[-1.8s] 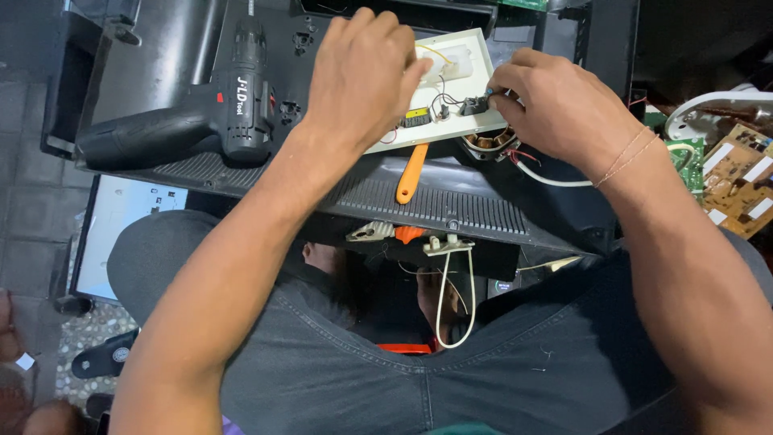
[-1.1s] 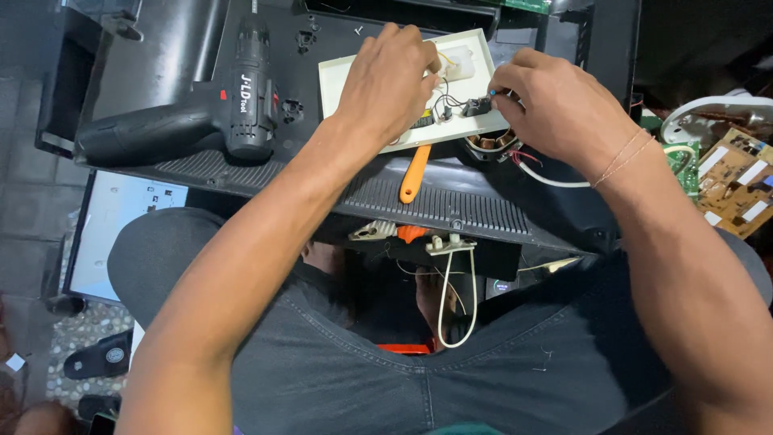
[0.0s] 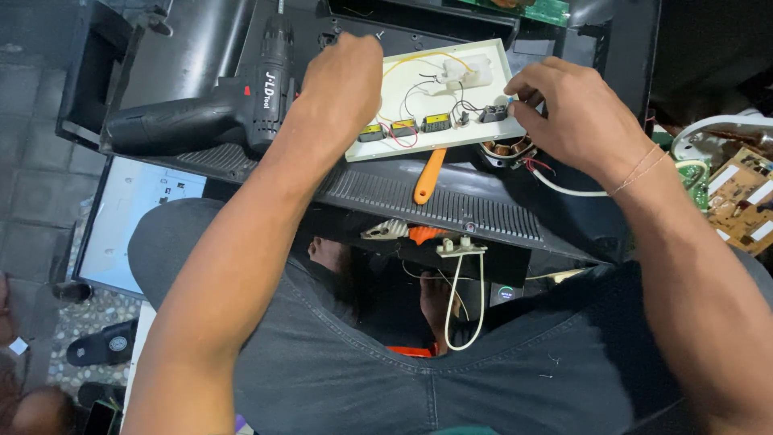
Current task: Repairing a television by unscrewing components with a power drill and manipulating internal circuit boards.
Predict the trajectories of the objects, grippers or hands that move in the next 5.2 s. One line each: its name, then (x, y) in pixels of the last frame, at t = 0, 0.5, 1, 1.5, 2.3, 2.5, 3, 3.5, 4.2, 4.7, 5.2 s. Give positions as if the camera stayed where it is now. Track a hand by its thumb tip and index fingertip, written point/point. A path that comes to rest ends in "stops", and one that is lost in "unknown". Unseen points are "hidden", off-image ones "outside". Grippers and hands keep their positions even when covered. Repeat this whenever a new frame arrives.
white plastic panel with wired components: (428, 99) (437, 96) (435, 95) (429, 90) (422, 81) (427, 81) stops
orange-handled paintbrush: (430, 173) (430, 173) (430, 158) (373, 87) outside (393, 26) (388, 3) outside (453, 1) hidden hidden
left hand: (356, 80)/(357, 75) (324, 40)/(332, 30) (419, 180)/(404, 157) (340, 80)/(327, 75) outside outside/(382, 6) outside outside outside outside/(395, 2) outside/(414, 11)
right hand: (521, 107)/(516, 90) (536, 105)/(535, 80) (526, 76)/(517, 54) (448, 63)/(464, 53) (470, 130)/(456, 128) (478, 133)/(467, 127) (473, 134)/(462, 127) (473, 134)/(461, 127) (467, 139)/(456, 131) stops

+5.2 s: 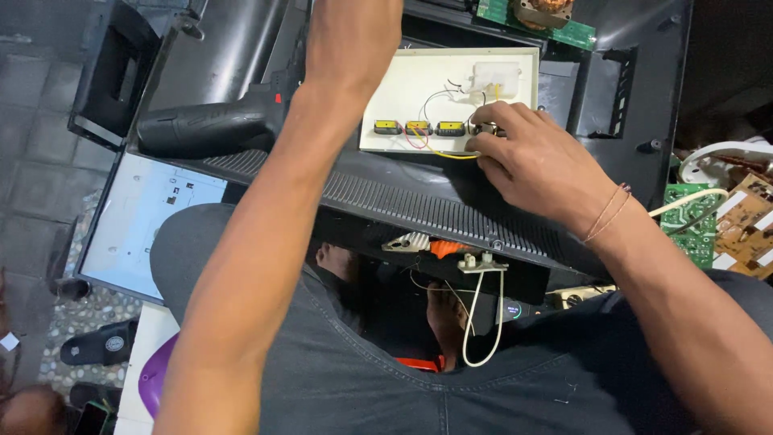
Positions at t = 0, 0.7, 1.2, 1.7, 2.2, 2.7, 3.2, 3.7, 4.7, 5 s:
white plastic panel with wired components: (451, 101) (449, 99) (454, 95) (456, 92) (453, 95) (462, 88) (464, 89) (464, 88) (457, 83) (461, 82)
orange-handled paintbrush: hidden hidden (429, 11) (426, 11) (411, 13) (396, 16) (385, 20) (386, 67) (353, 58) (361, 68)
left hand: (451, 11)/(443, 27) (389, 27)/(408, 4) (413, 20)/(419, 10) (421, 17)/(419, 16) (398, 28)/(395, 27) (409, 14)/(399, 16) (391, 12)/(386, 15) (384, 23)/(381, 38) (365, 32)/(338, 51) (376, 50)/(347, 63)
right hand: (485, 158)/(478, 149) (483, 157)/(475, 143) (483, 152)/(474, 142) (485, 151)/(472, 138) (489, 150)/(472, 139) (488, 144)/(477, 133) (488, 144)/(476, 134) (483, 143)/(476, 135) (434, 122)/(423, 112) (453, 121)/(460, 72)

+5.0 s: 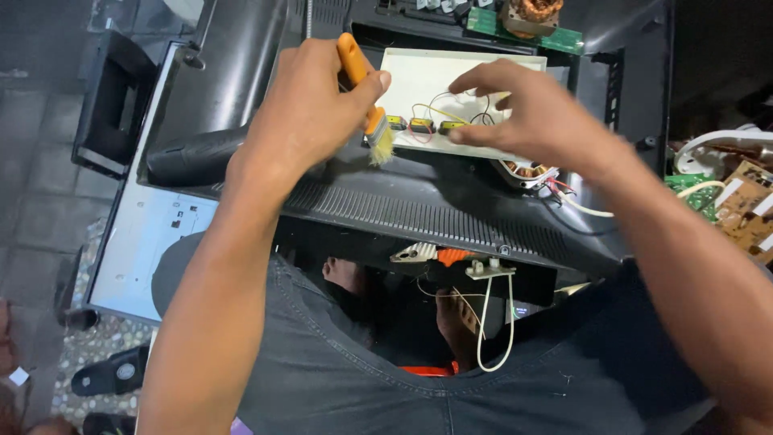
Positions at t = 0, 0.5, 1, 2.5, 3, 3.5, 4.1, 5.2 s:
white plastic panel with wired components: (459, 103) (460, 96) (495, 76) (529, 49) (541, 40) (536, 49) (529, 53) (493, 73)
orange-handled paintbrush: (365, 97) (373, 65) (371, 43) (378, 52) (395, 50) (470, 109) (390, 53) (381, 30)
left hand: (379, 79)/(350, 92) (386, 55)/(381, 59) (395, 33)/(385, 42) (362, 33)/(374, 34) (377, 32)/(388, 35) (460, 93)/(463, 97) (398, 26)/(394, 46) (400, 30)/(389, 16)
right hand: (454, 140)/(457, 93) (526, 90)/(535, 86) (570, 87)/(586, 49) (606, 54)/outside (625, 44)/outside (619, 51)/(624, 12) (616, 50)/(620, 12) (570, 73)/(581, 11)

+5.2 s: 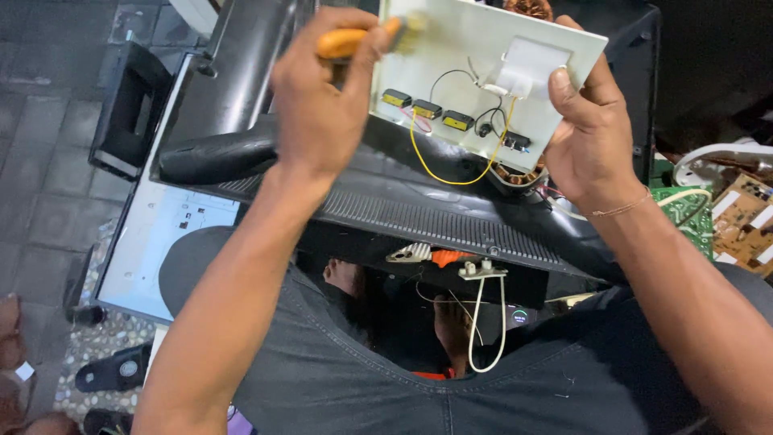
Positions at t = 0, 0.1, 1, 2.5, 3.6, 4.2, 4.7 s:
white plastic panel with wired components: (481, 82) (490, 79) (481, 79) (480, 91) (472, 72) (461, 78) (470, 86)
orange-handled paintbrush: (368, 40) (407, 71) (323, 31) (352, 37) (498, 105) (506, 128) (444, 83)
left hand: (386, 40)/(376, 27) (418, 67)/(416, 67) (314, 11)/(318, 23) (378, 35)/(371, 28) (466, 137)/(505, 123) (478, 145)/(515, 128) (455, 98)/(459, 83)
right hand: (553, 82)/(563, 25) (556, 81)/(565, 23) (555, 81)/(566, 23) (537, 96)/(552, 36) (513, 111)/(540, 28) (505, 125)/(528, 37) (504, 126)/(524, 41)

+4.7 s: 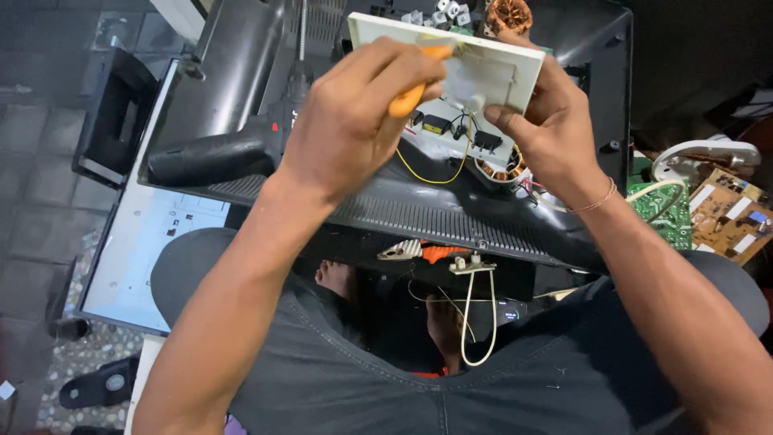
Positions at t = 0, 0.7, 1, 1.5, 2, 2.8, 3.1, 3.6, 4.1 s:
white plastic panel with wired components: (452, 82) (442, 82) (434, 83) (433, 85) (430, 94) (483, 60) (486, 54) (480, 58) (468, 63)
orange-handled paintbrush: (425, 75) (462, 95) (482, 122) (483, 160) (468, 149) (447, 144) (437, 140) (405, 140) (393, 98)
left hand: (436, 89)/(439, 74) (468, 101)/(474, 80) (493, 124)/(495, 121) (496, 157)/(492, 149) (489, 153)/(481, 151) (452, 140)/(444, 145) (439, 135)/(434, 136) (410, 123)/(402, 137) (394, 85)/(387, 92)
right hand: (486, 120)/(501, 38) (490, 136)/(492, 48) (505, 157)/(490, 54) (495, 159)/(485, 69) (490, 121)/(473, 84) (551, 82)/(558, 48) (550, 83)/(562, 53) (549, 81)/(563, 47) (546, 85)/(555, 49)

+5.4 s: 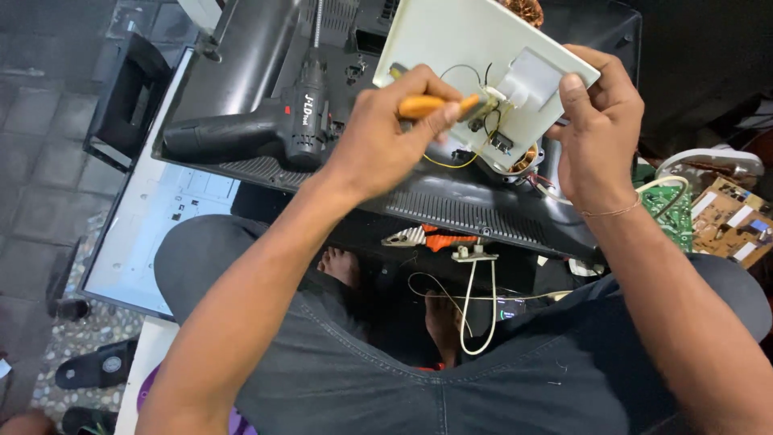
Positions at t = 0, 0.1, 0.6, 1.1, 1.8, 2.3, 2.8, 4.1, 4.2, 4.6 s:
white plastic panel with wired components: (481, 75) (488, 79) (471, 107) (473, 95) (460, 88) (453, 95) (465, 72) (478, 82) (485, 81) (485, 81)
orange-handled paintbrush: (444, 109) (421, 84) (395, 76) (397, 77) (501, 133) (521, 150) (485, 86) (390, 53) (386, 51) (375, 84)
left hand: (454, 104)/(447, 103) (429, 75)/(426, 78) (404, 61)/(393, 72) (401, 72)/(402, 59) (487, 157)/(520, 144) (499, 173)/(522, 166) (494, 112)/(499, 82) (398, 57)/(394, 48) (394, 58)/(390, 49) (378, 75)/(375, 85)
right hand: (566, 82)/(565, 56) (568, 80)/(566, 52) (549, 87)/(548, 58) (543, 91)/(547, 60) (528, 116)/(530, 67) (522, 122)/(527, 68) (528, 110)/(545, 61) (542, 101)/(554, 49) (549, 103)/(562, 46) (548, 98)/(563, 43)

